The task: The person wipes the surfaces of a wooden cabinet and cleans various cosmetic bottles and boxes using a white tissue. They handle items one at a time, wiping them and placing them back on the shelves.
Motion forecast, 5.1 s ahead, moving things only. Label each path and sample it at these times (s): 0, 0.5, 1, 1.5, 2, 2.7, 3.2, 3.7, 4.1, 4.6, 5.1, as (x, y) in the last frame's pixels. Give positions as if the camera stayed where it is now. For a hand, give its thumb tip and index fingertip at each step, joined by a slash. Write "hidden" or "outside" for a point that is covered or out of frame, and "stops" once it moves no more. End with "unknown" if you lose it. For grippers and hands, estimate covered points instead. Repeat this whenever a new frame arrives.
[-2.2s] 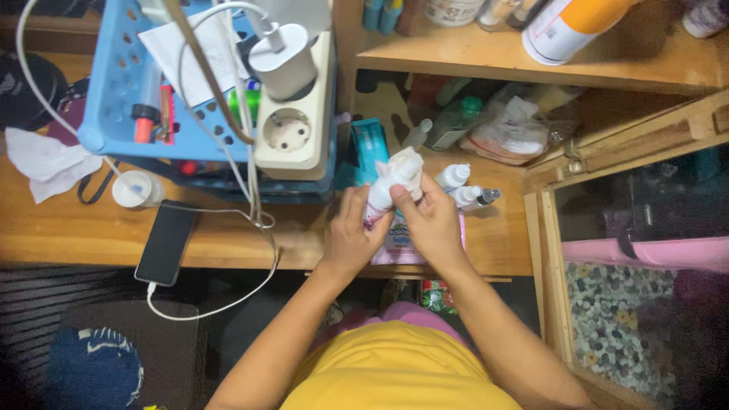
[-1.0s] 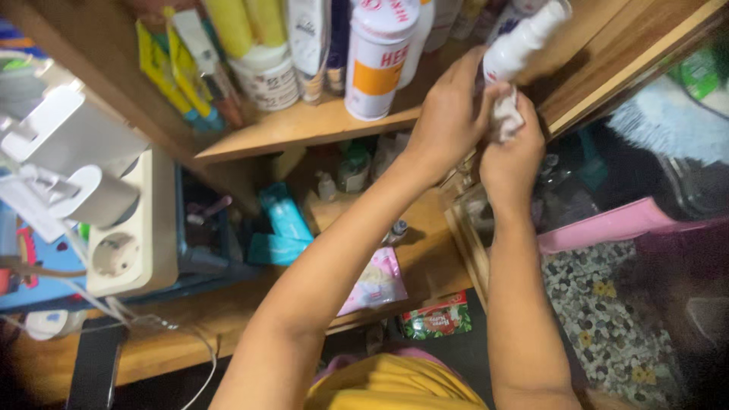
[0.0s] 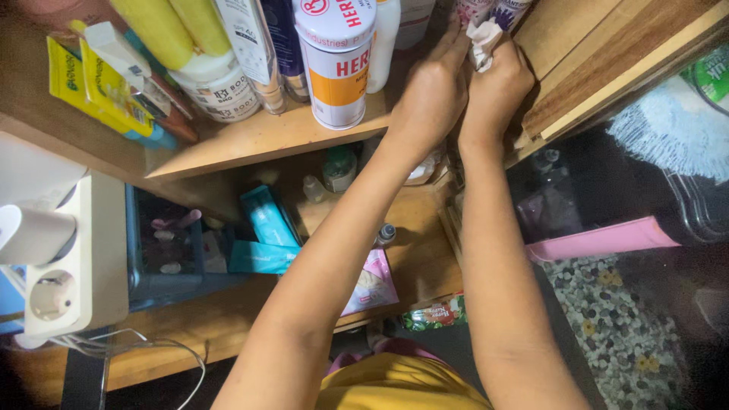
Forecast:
white tissue: (483, 43) (466, 157) (367, 227) (361, 261) (421, 206) (414, 218) (440, 196) (526, 190) (577, 154) outside hidden
white spray bottle with green label: (365, 238) (365, 238) (363, 242) (352, 263) (366, 277) (369, 244) (401, 233) (503, 181) (571, 116) (539, 2) outside
left hand: (463, 61)/(466, 27) (385, 203)/(390, 173) (355, 254)/(351, 241) (358, 272)/(347, 241) (364, 276)/(394, 274) (391, 259)/(369, 222) (406, 253)/(400, 216) (468, 210)/(456, 164) (489, 152)/(486, 98) (470, 89)/(461, 21) (445, 75)/(449, 31)
right hand: (478, 43)/(484, 34) (435, 149)/(453, 131) (377, 231)/(369, 215) (374, 253)/(356, 238) (424, 220)/(397, 190) (418, 236)/(411, 229) (444, 214)/(440, 184) (492, 182)/(498, 151) (547, 122)/(576, 92) outside outside

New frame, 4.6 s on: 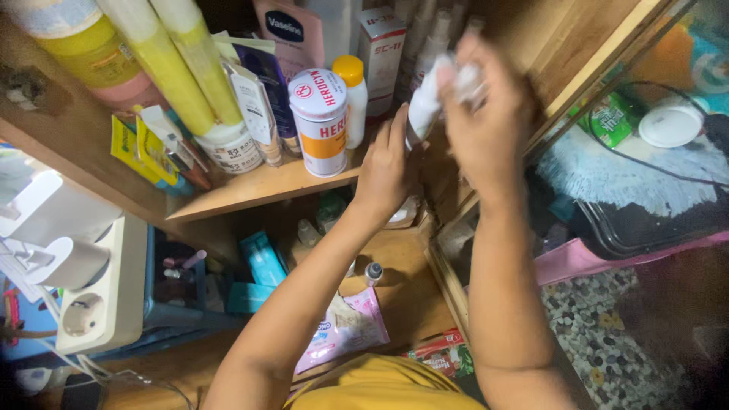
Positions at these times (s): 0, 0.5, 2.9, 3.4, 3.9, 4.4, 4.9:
white tissue: (468, 82) hidden hidden hidden (457, 100) (319, 268) (304, 296)
white spray bottle with green label: (426, 102) (414, 88) (404, 83) (403, 91) stops
teal sachet: (251, 298) (251, 298) (251, 298) (251, 298) (251, 298) (287, 304) (272, 284)
left hand: (419, 152)/(402, 105) (402, 141)/(399, 110) (434, 157)/(407, 106) (439, 172)/(413, 107) (435, 180)/(425, 119) (287, 282)/(287, 278) (282, 301)/(261, 292)
right hand: (441, 69)/(459, 56) (430, 21)/(442, 4) unknown

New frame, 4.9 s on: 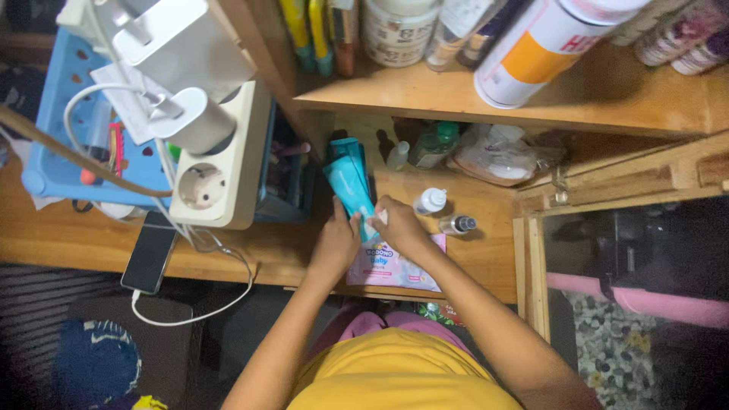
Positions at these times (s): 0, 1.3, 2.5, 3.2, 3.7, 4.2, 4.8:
white tissue: (378, 220) (504, 199) (483, 230) (559, 201) (661, 174) (595, 165) (642, 155)
white bottle with blue label: (429, 202) (449, 234) (414, 268) (509, 236) (555, 200) (536, 202) (544, 192)
left hand: (355, 216)/(333, 198) (459, 252)/(459, 205) (413, 258)/(454, 275) (517, 271)/(528, 203) (573, 231)/(572, 157) (558, 220)/(568, 178) (516, 148)/(558, 154)
right hand: (369, 221)/(381, 212) (535, 200)/(507, 184) (481, 262)/(491, 229) (622, 176)/(565, 189) (644, 202)/(644, 192) (617, 197)/(598, 195) (595, 217)/(608, 180)

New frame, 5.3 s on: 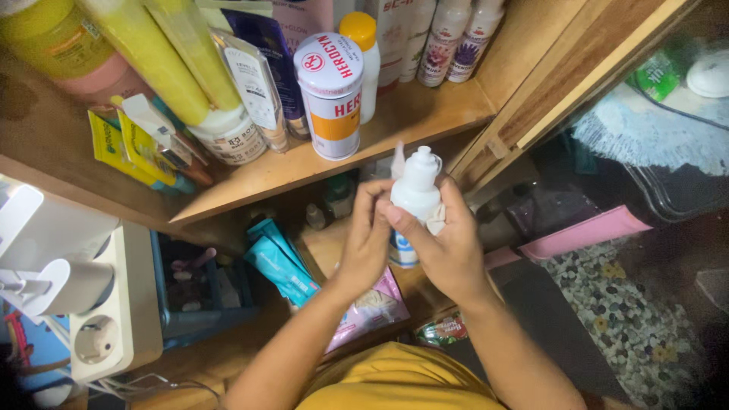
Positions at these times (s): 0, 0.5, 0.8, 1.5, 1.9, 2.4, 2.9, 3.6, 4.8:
white tissue: (435, 216) (453, 193) (436, 178) hidden hidden (450, 105) (425, 187) (402, 204) hidden
white bottle with blue label: (413, 207) (413, 207) (447, 217) (474, 196) (451, 156) (443, 51) (424, 78) stops
clear spray bottle with black nozzle: hidden hidden hidden hidden hidden (391, 248) (391, 248) (393, 246) (479, 122)
left hand: (389, 203)/(395, 181) (398, 235)/(389, 182) (392, 235)/(403, 189) (422, 228)/(404, 175) (432, 194)/(397, 148) (424, 107)/(410, 65) (377, 229)/(381, 212) (401, 252)/(407, 226) (500, 140)/(467, 86)
right hand: (392, 213)/(404, 174) (459, 196)/(461, 178) (440, 237)/(426, 208) (464, 190)/(443, 157) (454, 180)/(434, 171) (432, 106)/(452, 78) (412, 191)/(426, 184) (419, 222)/(412, 200) (439, 179)/(491, 141)

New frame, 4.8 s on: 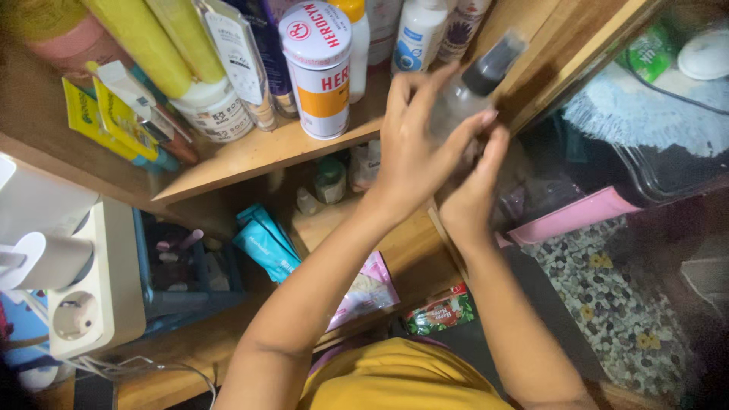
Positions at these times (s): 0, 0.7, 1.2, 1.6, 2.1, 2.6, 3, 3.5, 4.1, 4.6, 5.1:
white tissue: hidden (516, 110) (475, 86) (492, 100) (500, 87) (521, 107) (489, 131) (442, 163) (440, 152) (463, 134) (347, 131)
clear spray bottle with black nozzle: (465, 100) (455, 85) (456, 154) (473, 170) (468, 159) (465, 162) (436, 155) (413, 150) (401, 148) (369, 152) (325, 179)
left hand: (485, 118)/(452, 62) (442, 156)/(431, 86) (393, 205)/(446, 193) (403, 215)/(447, 204) (414, 225)/(429, 178) (382, 222)/(439, 187) (387, 206)/(415, 176) (400, 205)/(372, 153) (396, 201)/(363, 159) (366, 191)/(325, 173) (334, 215)/(302, 204)
right hand: (427, 159)/(478, 121) (514, 111)/(510, 90) (560, 83)/(461, 65) (542, 163)/(468, 122) (515, 149)/(474, 100) (500, 166)/(473, 112) (470, 158)/(441, 106) (453, 128)/(421, 102) (438, 117)/(410, 107) (519, 100)/(467, 92) (343, 164)/(341, 148)

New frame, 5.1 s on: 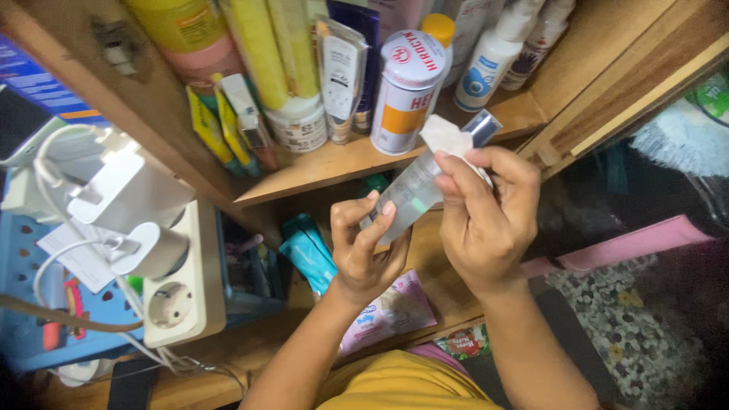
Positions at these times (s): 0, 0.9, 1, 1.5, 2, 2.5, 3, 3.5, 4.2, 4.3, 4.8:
white tissue: (450, 141) (499, 221) (502, 219) (465, 173) (526, 131) (552, 88) (526, 105) (405, 210) (397, 237) (380, 251) (345, 269)
clear spray bottle with black nozzle: (419, 184) (442, 238) (440, 240) (439, 233) (516, 114) (543, 62) (534, 71) (521, 93) stops
left hand: (404, 221)/(392, 207) (397, 273)/(417, 246) (389, 268)/(416, 257) (391, 248)/(431, 255) (421, 208)/(435, 186) (411, 225)/(424, 220) (406, 249)/(410, 241) (357, 222)/(351, 213) (347, 211)/(336, 195) (341, 248)/(331, 232) (305, 281)/(297, 268)
right hand: (439, 171)/(444, 156) (498, 238)/(489, 237) (496, 233)/(492, 220) (497, 199)/(464, 185) (489, 120)/(534, 101) (520, 84)/(576, 55) (516, 114)/(516, 97) (395, 220)/(405, 197) (398, 235)/(398, 215) (379, 248)/(379, 227) (327, 281)/(342, 266)

